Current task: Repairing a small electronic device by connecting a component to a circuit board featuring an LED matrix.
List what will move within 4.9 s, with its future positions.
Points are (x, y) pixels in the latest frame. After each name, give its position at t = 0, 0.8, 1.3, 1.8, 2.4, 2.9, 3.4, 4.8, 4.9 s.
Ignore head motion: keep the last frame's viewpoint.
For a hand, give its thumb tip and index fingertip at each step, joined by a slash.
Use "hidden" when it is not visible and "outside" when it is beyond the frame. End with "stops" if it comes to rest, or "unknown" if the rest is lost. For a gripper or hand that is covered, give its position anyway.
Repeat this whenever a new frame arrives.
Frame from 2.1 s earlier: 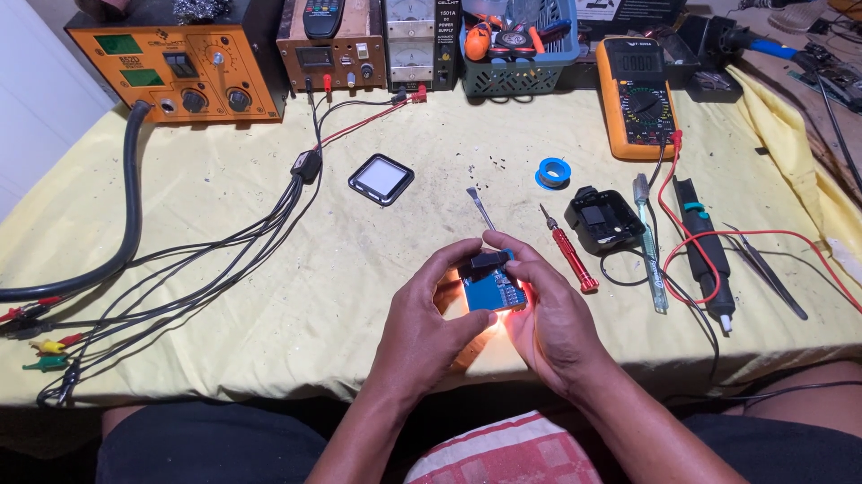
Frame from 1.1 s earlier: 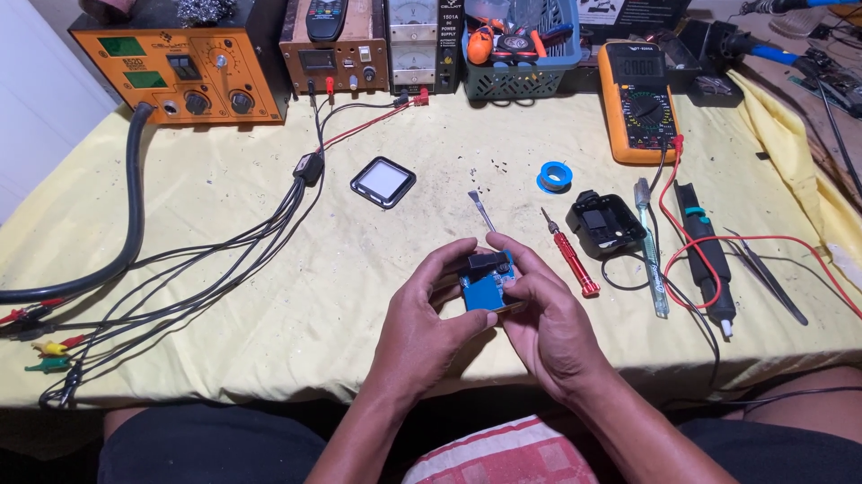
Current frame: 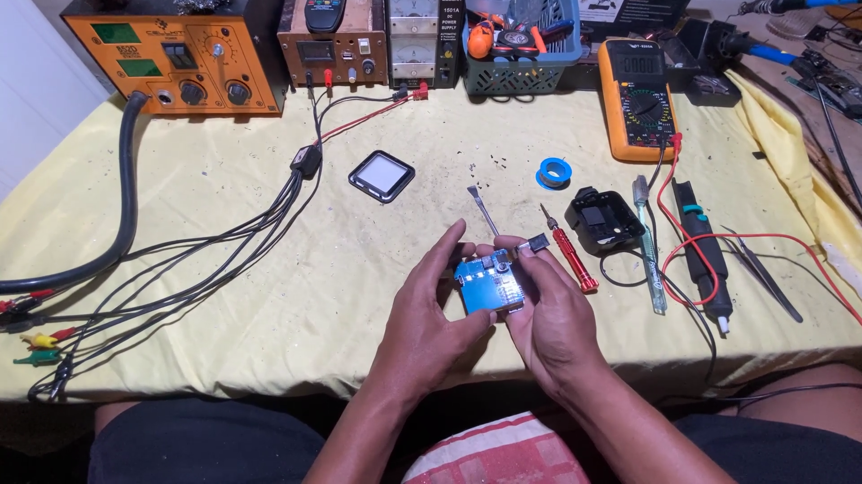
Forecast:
blue circuit board with LED matrix: (489, 284) (490, 284) (491, 285) (481, 271) (463, 268) (463, 273) (474, 277) stops
left hand: (486, 315)/(462, 224) (491, 318)/(454, 215) (491, 318)/(458, 215) (488, 303)/(471, 238) (463, 301)/(433, 218) (469, 308)/(435, 217) (470, 312)/(445, 214) (478, 297)/(445, 214) (478, 298)/(445, 212)
right hand: (524, 251)/(499, 237) (522, 253)/(516, 249) (514, 253)/(510, 248) (500, 267)/(495, 241) (469, 301)/(495, 274) (462, 314)/(475, 274) (478, 317)/(482, 244) (484, 313)/(494, 235) (482, 312)/(494, 235)

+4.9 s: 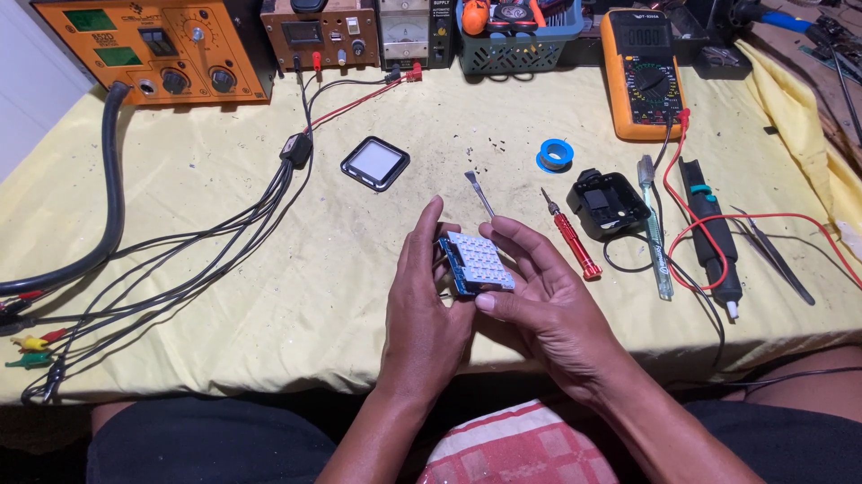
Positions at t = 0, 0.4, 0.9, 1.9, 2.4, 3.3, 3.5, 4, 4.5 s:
blue circuit board with LED matrix: (474, 263) (476, 262) (481, 258) (461, 242) (449, 236) (440, 232) (437, 233) (448, 235) (452, 239)
left hand: (476, 288)/(439, 199) (477, 289)/(442, 198) (501, 288)/(442, 193) (471, 250)/(432, 208) (448, 233)/(423, 226) (433, 229)/(416, 229) (432, 230)/(415, 229) (453, 250)/(413, 228) (461, 250)/(422, 230)
right hand: (480, 304)/(491, 222) (480, 301)/(489, 224) (490, 292)/(488, 229) (525, 251)/(495, 235) (528, 246)/(493, 232) (524, 246)/(491, 235) (524, 247)/(492, 236) (523, 245)/(491, 235) (492, 269)/(481, 244)

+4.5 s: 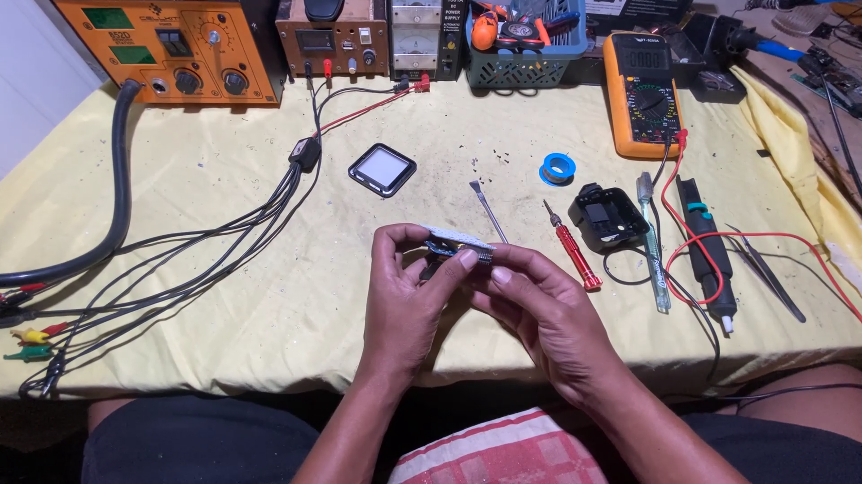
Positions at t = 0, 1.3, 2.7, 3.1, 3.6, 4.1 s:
blue circuit board with LED matrix: (458, 246) (487, 258) (489, 257) (464, 247) (427, 229) (424, 228)
left hand: (468, 257)/(428, 237) (491, 296)/(465, 221) (504, 278)/(470, 218) (452, 241)/(442, 225) (394, 221)/(408, 227) (388, 220)/(406, 213)
right hand: (496, 276)/(486, 252) (497, 272)/(486, 245) (510, 281)/(488, 245) (526, 256)/(492, 237) stops

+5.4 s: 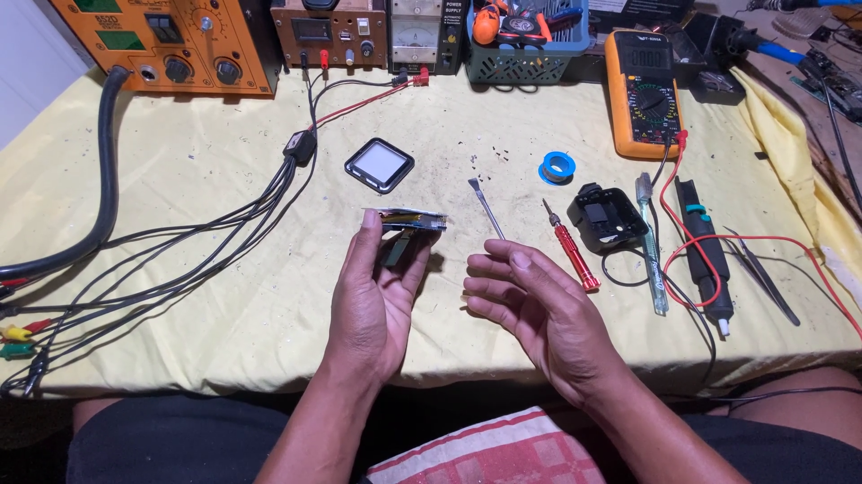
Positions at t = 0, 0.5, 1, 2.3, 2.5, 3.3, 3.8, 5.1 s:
blue circuit board with LED matrix: (409, 222) (408, 222) (412, 223) (445, 233) (446, 233) (459, 237) stops
left hand: (370, 214)/(391, 216) (364, 213)/(395, 215) (378, 219)/(390, 223) (442, 247)/(411, 226) (444, 248)/(411, 229) (454, 261)/(426, 215) (453, 272)/(438, 203) (452, 274)/(437, 202)
right hand: (516, 258)/(485, 247) (516, 257)/(487, 248) (517, 257)/(486, 248) (512, 259)/(484, 250) (508, 262)/(483, 251) (492, 281)/(488, 257) (492, 286)/(488, 261) (490, 288)/(488, 259)

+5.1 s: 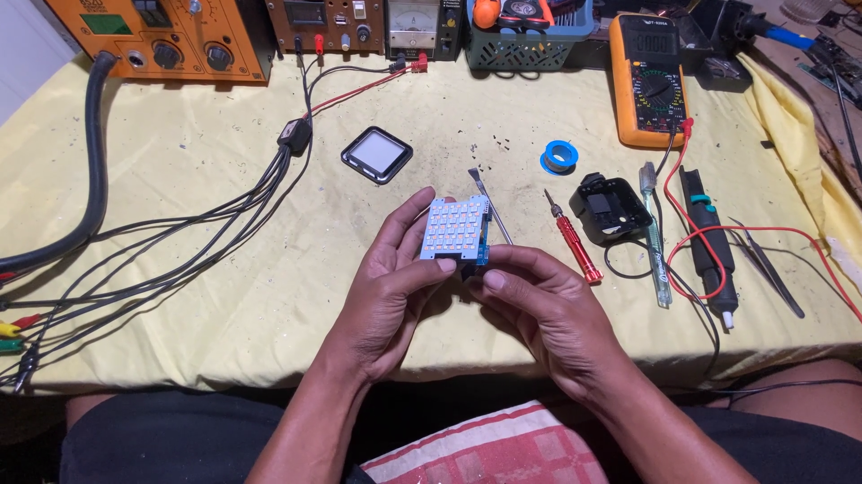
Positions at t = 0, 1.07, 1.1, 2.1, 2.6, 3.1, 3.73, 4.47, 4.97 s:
left hand: (451, 267)/(437, 193) (452, 264)/(450, 206) (452, 264)/(450, 205) (453, 252)/(449, 210) (459, 258)/(445, 216) (457, 256)/(445, 217) (452, 248)/(438, 212) (446, 244)/(430, 216) (443, 241)/(430, 214)

